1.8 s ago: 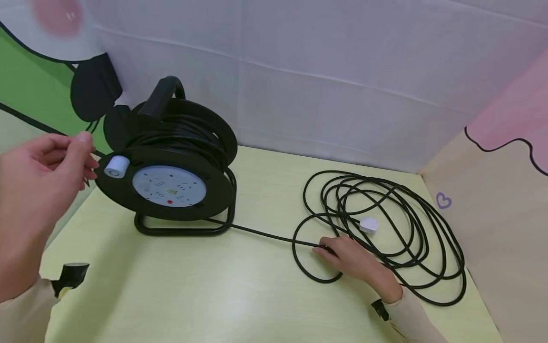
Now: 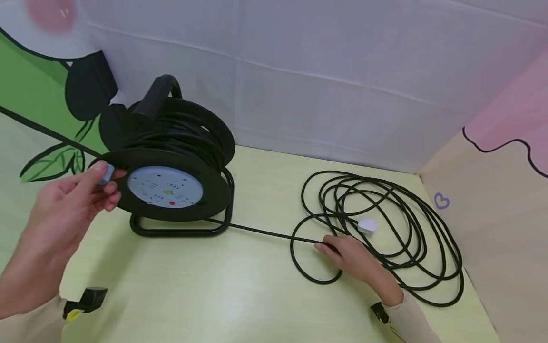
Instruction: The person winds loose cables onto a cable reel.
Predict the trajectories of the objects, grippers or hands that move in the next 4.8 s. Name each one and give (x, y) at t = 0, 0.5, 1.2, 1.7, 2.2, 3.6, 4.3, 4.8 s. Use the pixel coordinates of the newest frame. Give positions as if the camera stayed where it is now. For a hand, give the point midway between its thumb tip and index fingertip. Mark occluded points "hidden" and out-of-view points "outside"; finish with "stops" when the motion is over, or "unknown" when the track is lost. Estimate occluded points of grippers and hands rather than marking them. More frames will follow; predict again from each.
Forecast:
left hand: (109, 174) (136, 166) (169, 169) (204, 179) (222, 211) (170, 225) (115, 201) (105, 181)
right hand: (313, 250) (309, 250) (311, 245) (320, 240) (324, 234) (356, 236) (333, 238) (325, 240)

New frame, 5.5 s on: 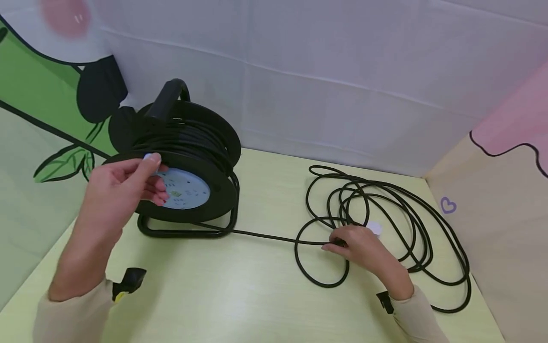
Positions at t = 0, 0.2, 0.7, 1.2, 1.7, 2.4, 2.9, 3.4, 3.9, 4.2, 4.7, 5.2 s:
left hand: (159, 166) (176, 169) (207, 181) (223, 196) (227, 215) (199, 230) (169, 227) (140, 213) (114, 189) (117, 176) (152, 166) (189, 171)
right hand: (320, 246) (314, 245) (314, 227) (325, 220) (341, 213) (352, 211) (359, 214) (361, 217) (358, 219) (356, 219) stops

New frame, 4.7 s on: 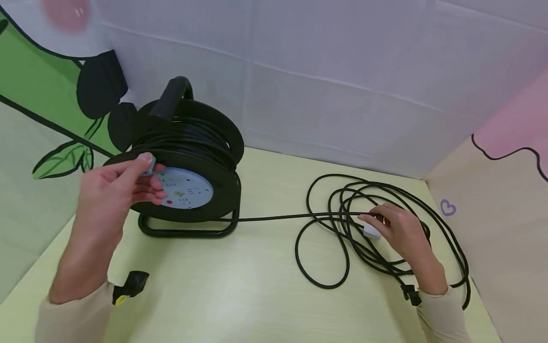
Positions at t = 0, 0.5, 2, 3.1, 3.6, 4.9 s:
left hand: (153, 164) (191, 170) (215, 225) (182, 228) (151, 219) (114, 178)
right hand: (357, 219) (355, 218) (371, 198) (385, 198) (374, 200) (351, 213)

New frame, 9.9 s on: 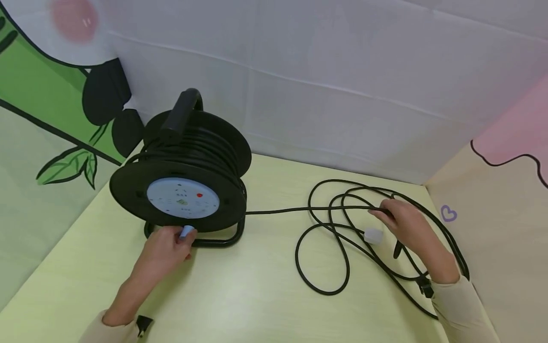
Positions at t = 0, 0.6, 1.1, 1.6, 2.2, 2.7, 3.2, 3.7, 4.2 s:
left hand: (186, 240) (158, 229) (146, 223) (126, 201) (132, 180) (159, 175) (184, 179) (219, 199) (225, 233)
right hand: (370, 218) (368, 217) (373, 220) (390, 228) (369, 225) (356, 224) (340, 224) (339, 223) (344, 216)

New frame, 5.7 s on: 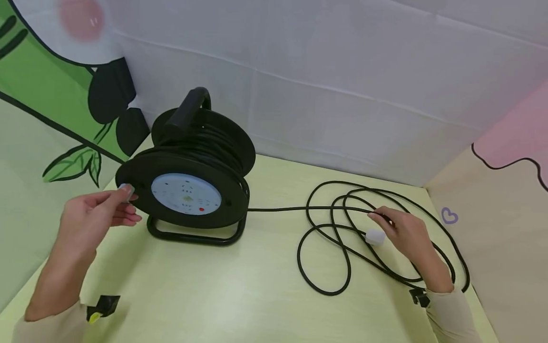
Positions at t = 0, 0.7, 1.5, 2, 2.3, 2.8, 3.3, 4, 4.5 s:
left hand: (130, 193) (191, 177) (231, 203) (237, 217) (235, 223) (230, 230) (220, 234) (203, 237) (184, 232)
right hand: (363, 218) (382, 223) (408, 224) (415, 228) (417, 231) (414, 233) (427, 238) (421, 242) (408, 244)

